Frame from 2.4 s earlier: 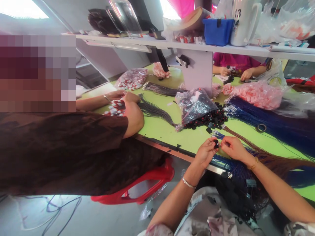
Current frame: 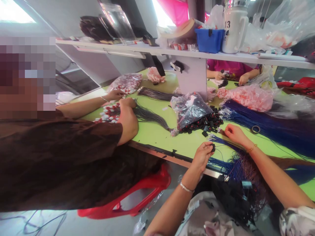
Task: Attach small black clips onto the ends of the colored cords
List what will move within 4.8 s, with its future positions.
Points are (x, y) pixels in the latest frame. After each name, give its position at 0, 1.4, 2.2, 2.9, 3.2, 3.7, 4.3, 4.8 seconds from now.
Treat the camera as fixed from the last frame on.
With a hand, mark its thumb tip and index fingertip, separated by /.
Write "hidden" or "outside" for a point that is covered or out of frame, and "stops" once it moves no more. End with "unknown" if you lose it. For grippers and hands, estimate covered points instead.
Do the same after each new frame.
small black clip: hidden hidden hidden hidden (201, 141) (210, 147) (211, 149) (210, 150)
left hand: (214, 147)/(212, 144) (215, 146)/(214, 144) (239, 182)/(244, 175) (195, 142)/(199, 139) (201, 145)/(201, 139) (210, 151)/(209, 143) (213, 152)/(210, 145) (213, 154)/(210, 147)
right hand: (226, 131)/(227, 134) (218, 147)/(218, 149) (216, 160)/(217, 161) (216, 151)/(216, 153) stops

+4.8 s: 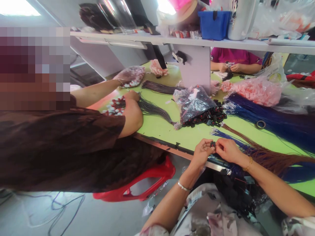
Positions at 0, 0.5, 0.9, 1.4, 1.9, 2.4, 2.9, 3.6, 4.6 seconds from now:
left hand: (216, 148)/(213, 141) (215, 143)/(212, 139) (216, 142)/(214, 138) (216, 141)/(215, 138) (216, 141)/(215, 138) (218, 143)/(216, 140) stops
right hand: (218, 145)/(219, 148) (227, 133)/(227, 135) (222, 130)/(222, 132) (220, 136)/(220, 138) (222, 143)/(223, 146) (220, 143)/(222, 147) (227, 132)/(227, 134) (226, 126)/(225, 129) (222, 142)/(224, 145)

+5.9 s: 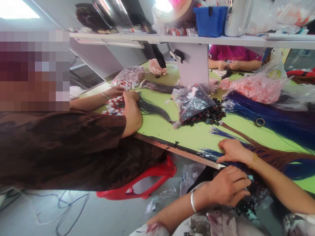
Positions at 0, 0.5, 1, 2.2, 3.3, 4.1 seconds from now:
small black clip: hidden hidden hidden hidden (199, 124) (213, 126)
bundle of corded black clips: (245, 200) (237, 175) (229, 166) stops
small bundle of blue cords: (215, 155) (219, 130) (219, 129) (219, 126) (220, 131) hidden
left hand: (247, 192)/(251, 182) (244, 170)/(238, 152) (207, 132)/(203, 125) (203, 127)/(201, 118) (203, 125)/(202, 123) (213, 125)/(213, 123)
right hand: (218, 157)/(224, 150) (223, 135)/(224, 135) (222, 134)/(223, 133) (223, 131)/(223, 130) (221, 126)/(221, 127) (219, 129)/(220, 132)

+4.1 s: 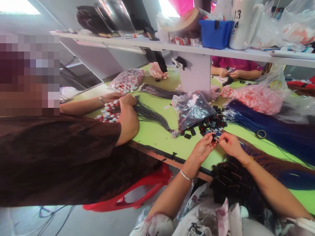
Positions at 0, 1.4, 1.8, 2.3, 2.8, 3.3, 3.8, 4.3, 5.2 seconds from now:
small black clip: (214, 138) hidden (212, 149) (208, 134) (213, 139) (215, 140) (216, 143) (215, 140) (219, 139)
small bundle of blue cords: hidden (225, 145) (221, 151) stops
left hand: (214, 137)/(214, 134) (222, 146)/(223, 143) (215, 152)/(215, 150) (212, 138)/(212, 134) (213, 138)/(212, 135) (215, 139)/(214, 137) (218, 142)/(215, 141) (216, 139)/(213, 138) (219, 138)/(218, 135)
right hand: (220, 141)/(220, 144) (228, 135)/(228, 136) (229, 136)/(229, 138) (224, 132)/(224, 134) (220, 138)/(220, 140) (221, 141)/(221, 143) (220, 144)/(221, 147) (233, 132)/(232, 134) (226, 140)/(225, 142)

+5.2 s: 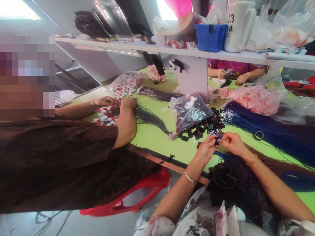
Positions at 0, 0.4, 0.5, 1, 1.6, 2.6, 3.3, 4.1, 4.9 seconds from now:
small black clip: hidden hidden hidden hidden hidden hidden (195, 140) (207, 140) (210, 145)
left hand: (217, 140)/(216, 137) (218, 142)/(216, 139) (219, 142)/(217, 141) (220, 144)/(218, 142) (231, 162)/(234, 158) (200, 146)/(203, 141) (197, 140)/(196, 135) (206, 140)/(207, 135) (211, 142)/(209, 140)
right hand: (223, 142)/(223, 144) (223, 143)/(223, 145) (222, 143)/(223, 146) (222, 141)/(224, 145) (217, 165)/(215, 169) (218, 150)/(220, 151) (219, 144)/(219, 146) (214, 141)/(214, 144) (214, 144)/(214, 147)

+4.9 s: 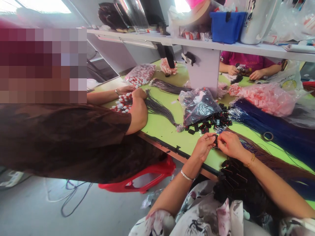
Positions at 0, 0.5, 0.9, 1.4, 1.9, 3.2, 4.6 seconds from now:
small black clip: (216, 140) (216, 142) (216, 141) (217, 138) (218, 138) (220, 141) (223, 137)
left hand: (216, 138)/(215, 135) (217, 141)/(215, 138) (217, 139)/(216, 137) (217, 137)/(217, 133) (217, 137)/(218, 134) (222, 140)/(219, 138) (224, 136)/(223, 134)
right hand: (219, 141)/(220, 144) (224, 137)/(224, 142) (233, 135)/(232, 136) (222, 137)/(223, 139) (224, 142)/(225, 143) (228, 137)/(227, 140) (235, 129)/(234, 130)

